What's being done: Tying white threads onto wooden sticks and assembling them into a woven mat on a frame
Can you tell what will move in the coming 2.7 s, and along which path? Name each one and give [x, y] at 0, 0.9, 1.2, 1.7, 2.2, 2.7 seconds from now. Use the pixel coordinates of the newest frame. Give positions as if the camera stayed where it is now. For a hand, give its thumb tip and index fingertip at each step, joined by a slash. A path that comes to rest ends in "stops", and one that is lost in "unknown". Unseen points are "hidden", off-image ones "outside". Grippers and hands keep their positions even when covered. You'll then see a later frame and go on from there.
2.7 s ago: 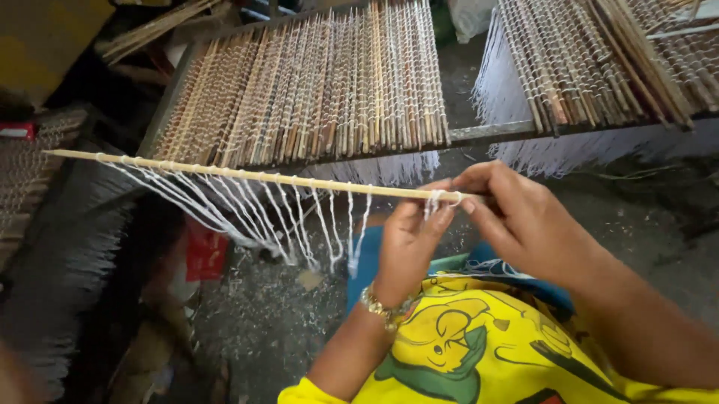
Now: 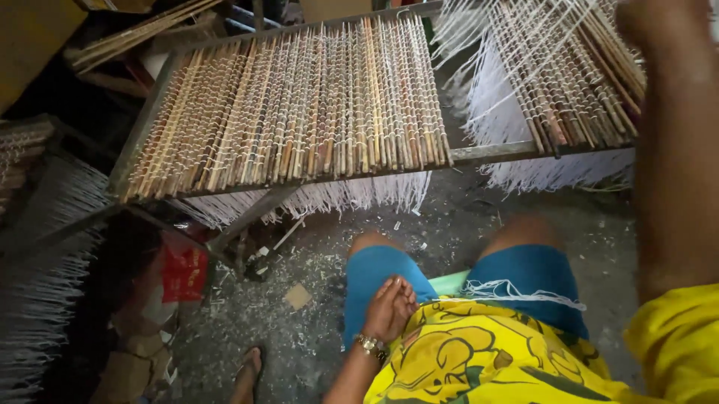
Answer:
wooden stick with white threads: hidden [483, 62] [452, 81] [442, 111] stops
right hand: outside [517, 121]/[517, 128] [476, 151]/[469, 141] [461, 145]/[456, 130] [596, 301]/[585, 294] [579, 299]/[576, 288]

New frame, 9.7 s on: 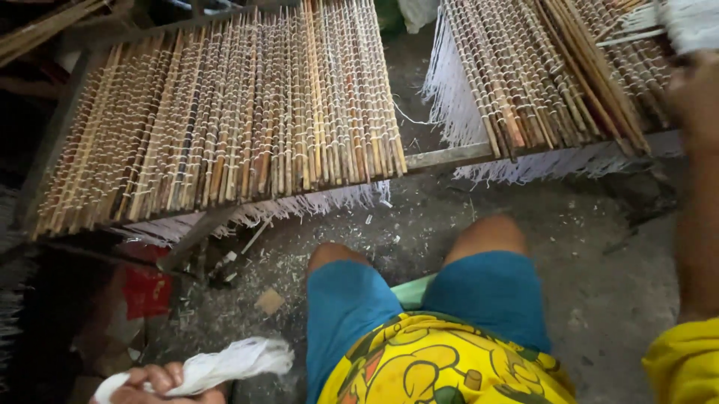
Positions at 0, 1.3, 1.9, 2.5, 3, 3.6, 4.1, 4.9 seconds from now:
light wooden stick: hidden hidden [501, 330] [529, 296] [456, 250] [288, 294] [349, 263] [322, 264]
bundle of white threads: [208, 368] [351, 308] [361, 304] [366, 308] [361, 294] [361, 328] [385, 294] [371, 294]
left hand: [114, 390]/[116, 387] [326, 276]/[326, 268] [335, 275]/[341, 272] [353, 292]/[353, 281] [309, 285]/[303, 278] [165, 306]/[172, 284] [230, 287]/[245, 279] [361, 286]/[366, 280]
right hand: [655, 73]/[660, 62] [473, 270]/[468, 268] [434, 310]/[451, 308] [452, 289]/[462, 283] [488, 244]/[501, 246] [477, 289]/[469, 273] [401, 264]/[395, 244] [373, 264]/[383, 255]

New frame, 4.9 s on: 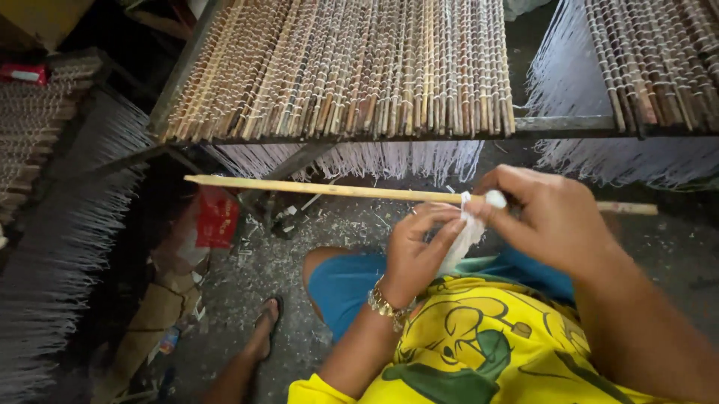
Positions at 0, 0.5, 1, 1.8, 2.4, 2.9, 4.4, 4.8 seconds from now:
light wooden stick: [421, 195] [414, 195] [412, 194] [414, 192] [440, 193] [423, 192] hidden [489, 93]
bundle of white threads: [466, 232] [468, 228] [464, 229] [469, 226] [474, 230] [469, 232] hidden [542, 161]
left hand: [459, 222]/[462, 219] [459, 221]/[459, 217] [449, 212]/[454, 214] [458, 220]/[457, 215] [416, 213]/[421, 211] [388, 200]/[404, 216] [324, 199]/[346, 215] [358, 220]/[371, 226]
right hand: [477, 201]/[485, 198] [481, 197]/[483, 203] [474, 200]/[482, 200] [484, 195]/[491, 206] [484, 204]/[501, 195] [477, 205]/[487, 199] unknown

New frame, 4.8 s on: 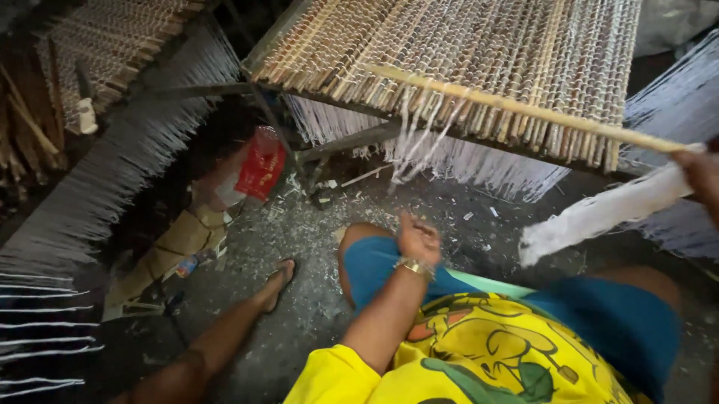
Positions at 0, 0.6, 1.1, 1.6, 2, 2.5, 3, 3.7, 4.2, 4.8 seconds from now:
light wooden stick: [579, 125] [529, 189] [508, 186] [506, 182] [503, 178] [497, 172] [500, 181] [500, 187] [501, 180] [525, 193]
bundle of white threads: [612, 209] [547, 237] [542, 237] [529, 244] [543, 221] [545, 226] [533, 240] [537, 238] [541, 232] [544, 231]
left hand: [403, 211]/[414, 221] [530, 203]/[536, 208] [542, 217]/[550, 208] [472, 182]/[482, 168] [544, 223]/[535, 210] [541, 224]/[537, 208] [496, 187]/[495, 173] [526, 209]/[537, 218] [536, 221]/[541, 223] [458, 186]/[468, 183]
right hand: [672, 148]/[691, 148] [578, 211]/[586, 207] [547, 223]/[572, 205] [555, 208]/[568, 206] [588, 198]/[572, 199] [567, 210]/[567, 202] [567, 211]/[565, 203] [554, 211]/[563, 209] [558, 209]/[564, 208] [567, 212]/[584, 208]

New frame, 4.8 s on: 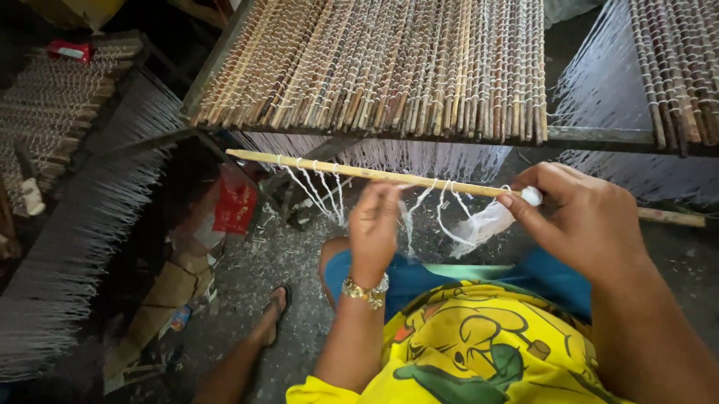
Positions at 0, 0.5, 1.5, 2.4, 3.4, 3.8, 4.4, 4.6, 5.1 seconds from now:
light wooden stick: [463, 187] [441, 185] hidden [415, 177] [397, 173] [397, 179] [404, 183] [412, 182] [407, 179]
bundle of white threads: [489, 221] [476, 227] hidden [484, 222] [484, 216] [480, 228] [477, 230] [482, 228] [482, 226]
left hand: [399, 194]/[409, 189] [394, 187]/[402, 211] [390, 216]/[397, 221] [466, 202]/[480, 199] [487, 217]/[485, 207] [459, 203]/[468, 205] [450, 204]/[444, 214] [432, 205]/[439, 204] [410, 193]/[424, 206]
right hand: [504, 199]/[520, 190] [492, 201]/[505, 194] unknown

